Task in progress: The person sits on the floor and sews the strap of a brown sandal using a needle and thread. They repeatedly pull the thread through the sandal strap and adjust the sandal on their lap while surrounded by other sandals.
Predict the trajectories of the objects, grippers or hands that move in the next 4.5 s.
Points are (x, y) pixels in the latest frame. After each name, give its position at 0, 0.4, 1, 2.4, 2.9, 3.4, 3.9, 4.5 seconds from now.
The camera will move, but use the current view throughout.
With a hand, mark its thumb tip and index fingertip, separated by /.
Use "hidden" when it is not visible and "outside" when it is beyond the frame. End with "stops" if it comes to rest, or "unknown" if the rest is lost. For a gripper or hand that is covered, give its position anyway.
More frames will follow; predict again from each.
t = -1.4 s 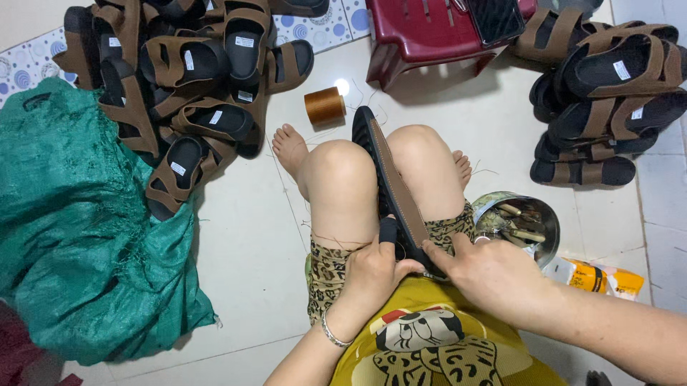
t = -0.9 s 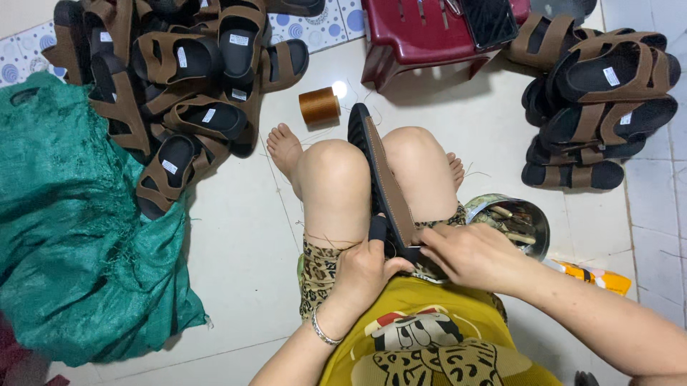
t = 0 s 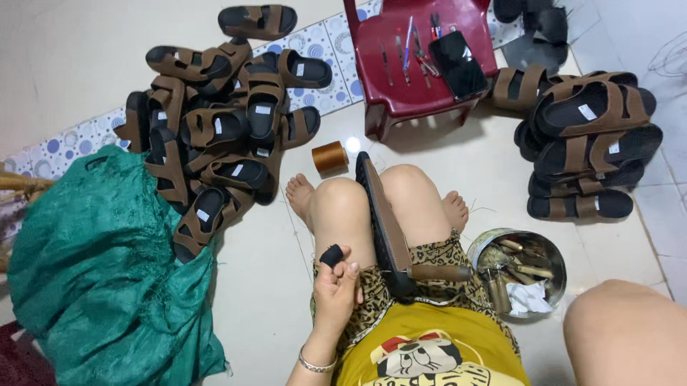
thin brown sewing thread: hidden hidden hidden (391, 273) (383, 274) (344, 271) (333, 270) (336, 272)
left hand: (355, 265)/(349, 253) (355, 267)/(349, 254) (334, 328)/(335, 291) (383, 289)/(374, 268) (356, 278)/(351, 266) (274, 257)/(261, 245) (270, 262)/(266, 250) (278, 262)/(272, 252)

